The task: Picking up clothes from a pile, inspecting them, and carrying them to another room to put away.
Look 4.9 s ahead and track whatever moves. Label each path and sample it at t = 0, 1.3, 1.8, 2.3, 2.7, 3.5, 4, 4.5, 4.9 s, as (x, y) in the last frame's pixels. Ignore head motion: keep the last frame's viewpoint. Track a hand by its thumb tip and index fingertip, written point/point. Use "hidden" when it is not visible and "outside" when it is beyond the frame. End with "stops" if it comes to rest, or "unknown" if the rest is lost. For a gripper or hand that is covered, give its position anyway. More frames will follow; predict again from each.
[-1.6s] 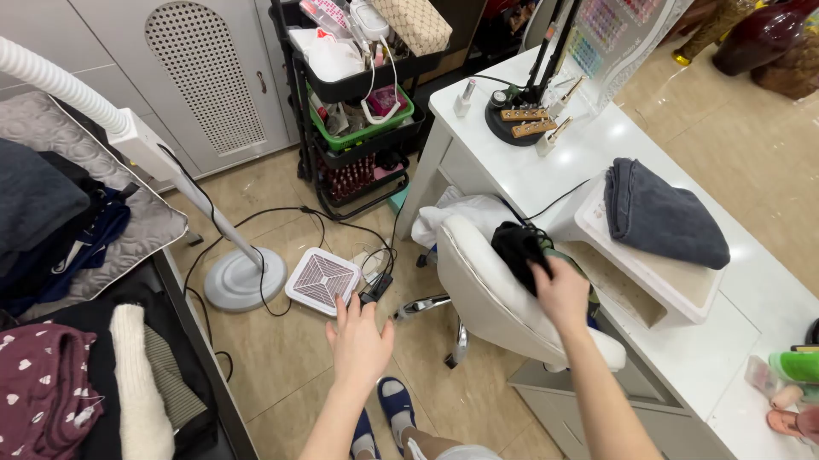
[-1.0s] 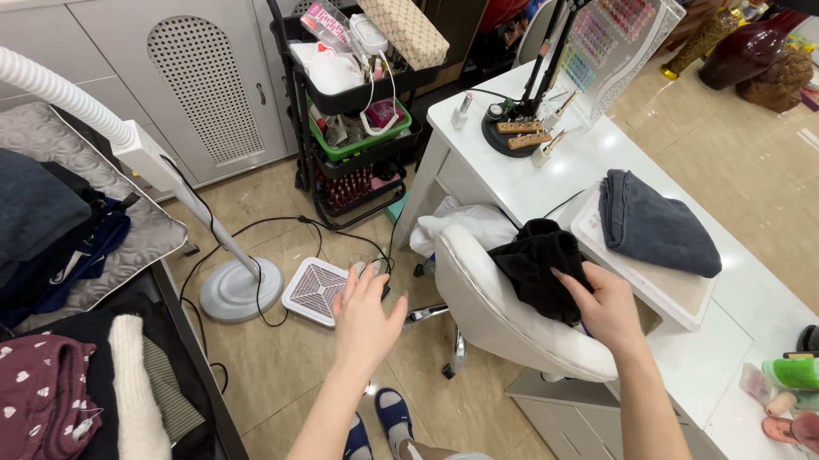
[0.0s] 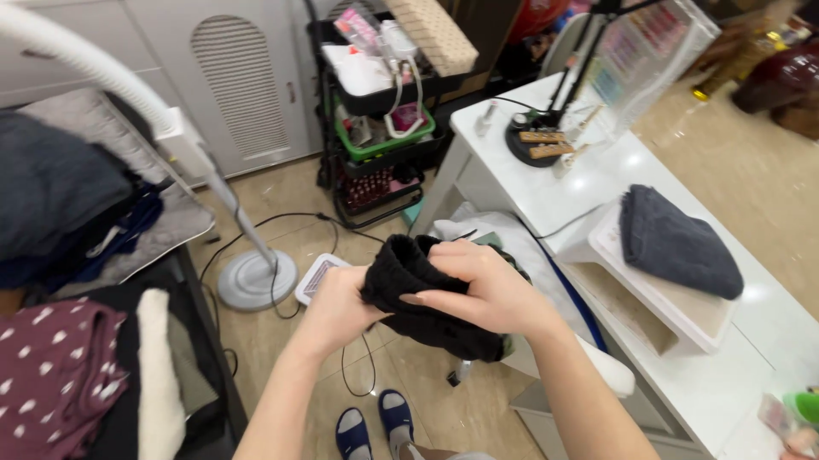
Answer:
black and green camouflage shorts: (429, 300) (291, 374) outside outside outside outside outside outside outside
left hand: (401, 309)/(391, 298) (292, 389)/(266, 348) outside outside unknown
right hand: (409, 297)/(433, 299) (297, 346)/(306, 337) outside outside outside outside outside outside outside

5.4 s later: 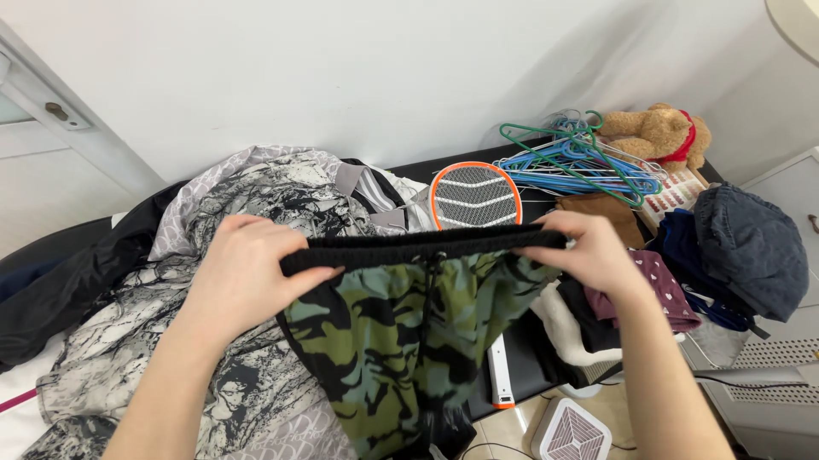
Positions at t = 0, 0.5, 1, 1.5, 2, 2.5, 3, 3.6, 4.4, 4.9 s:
black and green camouflage shorts: (409, 326) (413, 320) (426, 295) (438, 307) (444, 287) (466, 250) (374, 139) (340, 301) (330, 272) (335, 272)
left hand: (327, 273)/(302, 268) (330, 266)/(308, 260) (410, 225)/(380, 207) (459, 267)/(430, 209) (436, 246)/(433, 194) (437, 288)/(409, 216) (321, 130)/(301, 113) (300, 398)/(317, 360) (299, 280)/(259, 275) (305, 307)/(261, 312)
right hand: (521, 256)/(530, 247) (537, 248)/(547, 205) (461, 234)/(468, 206) (487, 225)/(462, 201) (478, 270)/(479, 222) (483, 238)/(496, 210) (395, 91)/(417, 67) (403, 357)/(401, 344) (352, 243)/(379, 217) (379, 290)/(410, 268)

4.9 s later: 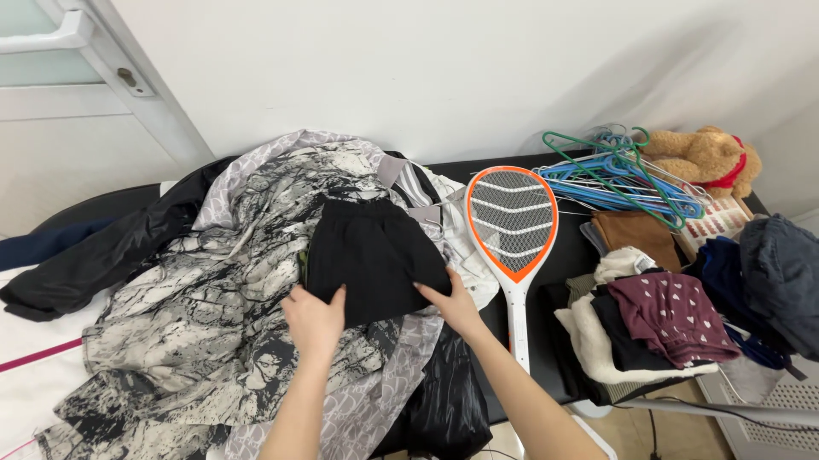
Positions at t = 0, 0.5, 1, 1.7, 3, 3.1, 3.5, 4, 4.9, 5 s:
black and green camouflage shorts: (375, 262) (382, 296) (377, 299) (539, 306) outside (808, 272) outside (807, 270) stops
left hand: (342, 293)/(300, 293) (342, 320)/(333, 323) (342, 310)/(323, 317) (511, 295)/(497, 289) (807, 279)/(776, 244) (795, 291)/(764, 258) (746, 307)/(730, 278) (705, 326)/(687, 296) (694, 328)/(686, 296) (693, 327)/(684, 297)
right hand: (418, 284)/(447, 267) (442, 321)/(447, 319) (424, 308)/(442, 304) (602, 328)/(618, 322) outside outside outside (782, 275)/(809, 270) (783, 266)/(804, 263) (792, 263)/(811, 262)

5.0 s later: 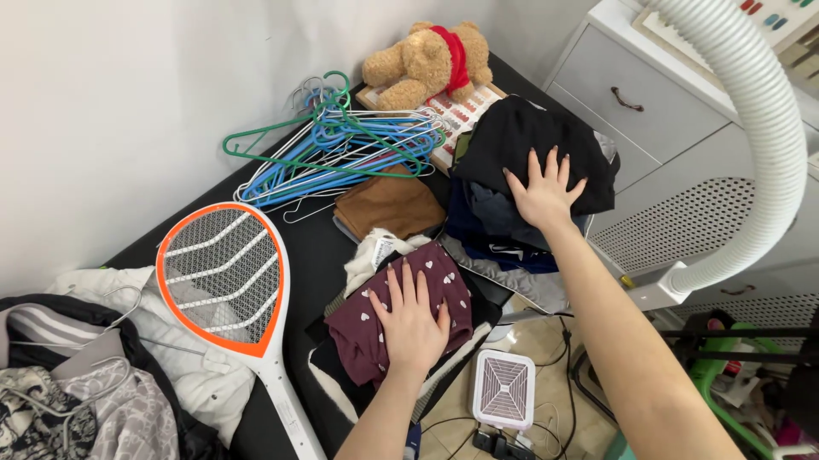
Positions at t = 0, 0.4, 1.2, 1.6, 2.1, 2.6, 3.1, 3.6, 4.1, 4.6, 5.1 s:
black and green camouflage shorts: (535, 153) (530, 150) (546, 180) (539, 181) (540, 183) (539, 179) (525, 201) stops
left hand: (441, 304)/(420, 275) (441, 305)/(420, 275) (440, 305)/(419, 275) (440, 304)/(419, 275) (443, 304)/(420, 272) (439, 304)/(419, 274) (438, 304)/(414, 276) outside/(323, 414) outside outside outside
right hand: (508, 169)/(532, 151) (516, 182)/(536, 154) (584, 216)/(573, 197) (547, 217)/(549, 195) (495, 195)/(524, 166) (510, 188)/(536, 162) (482, 308)/(498, 270) outside/(435, 428) outside outside outside

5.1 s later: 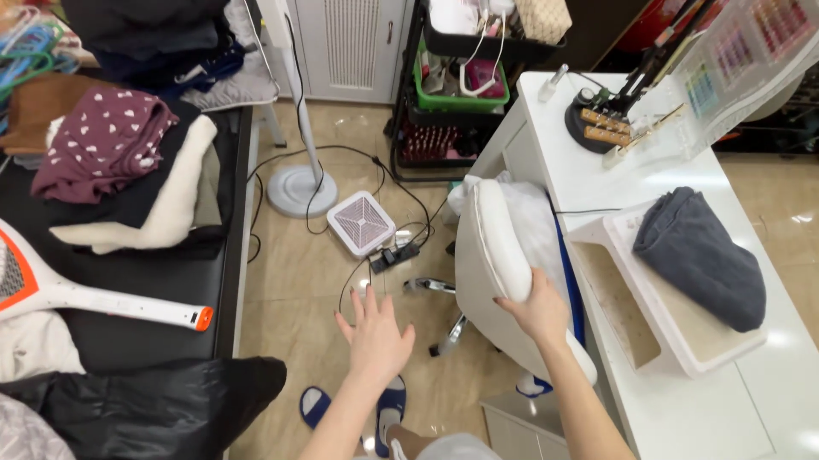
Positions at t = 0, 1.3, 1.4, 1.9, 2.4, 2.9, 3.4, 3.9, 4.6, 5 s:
white swivel chair: (509, 281) (458, 328) (230, 374) stops
white and blue jacket: (540, 243) (540, 243) (540, 243) (479, 292) (507, 305) (543, 281) (443, 225) (296, 289) (36, 330) (8, 342)
left hand: (408, 326)/(388, 298) (445, 313)/(427, 272) (446, 311)/(427, 272) (445, 310)/(426, 271) (444, 310)/(426, 270) (446, 309)/(426, 270) (334, 171)/(314, 142) (163, 246)/(163, 214) outside outside
right hand: (497, 300)/(528, 274) (461, 326)/(465, 298) (476, 305)/(487, 284) (468, 290)/(489, 276) (518, 286)/(533, 271) (573, 269)/(581, 249) (492, 244)/(506, 209) (282, 341)/(273, 300) outside/(61, 336) (197, 305)/(185, 330)

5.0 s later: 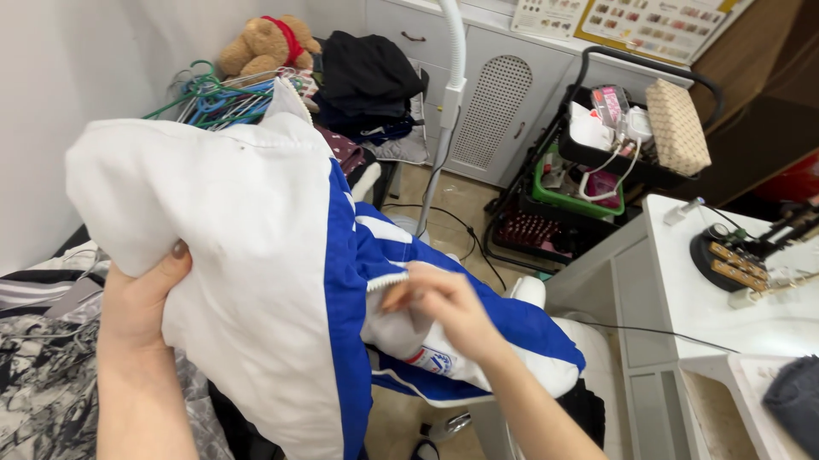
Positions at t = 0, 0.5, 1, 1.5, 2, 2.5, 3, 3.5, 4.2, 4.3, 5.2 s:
white and blue jacket: (294, 275) (295, 297) (287, 299) (275, 263) (352, 269) (395, 287) (412, 296) (408, 299) (379, 319) (384, 322) (412, 312)
left hand: (186, 250)/(173, 210) (189, 281)/(186, 249) (235, 332)/(223, 277) (263, 306)/(261, 275) (218, 243)/(236, 210) (371, 280)/(381, 228) (399, 283)/(404, 257) (361, 254)/(354, 277) (443, 237)/(418, 260) (436, 236)/(415, 258) (414, 324)/(398, 295)
right hand: (410, 292)/(387, 308) (333, 202)/(321, 148) (267, 191)/(280, 173) (292, 133)/(289, 108) (415, 131)/(408, 129) (425, 202)/(408, 191) (451, 208)/(431, 204) (486, 202)/(486, 209) (391, 321)/(402, 279) (416, 303)/(418, 281) (418, 276)/(442, 238)

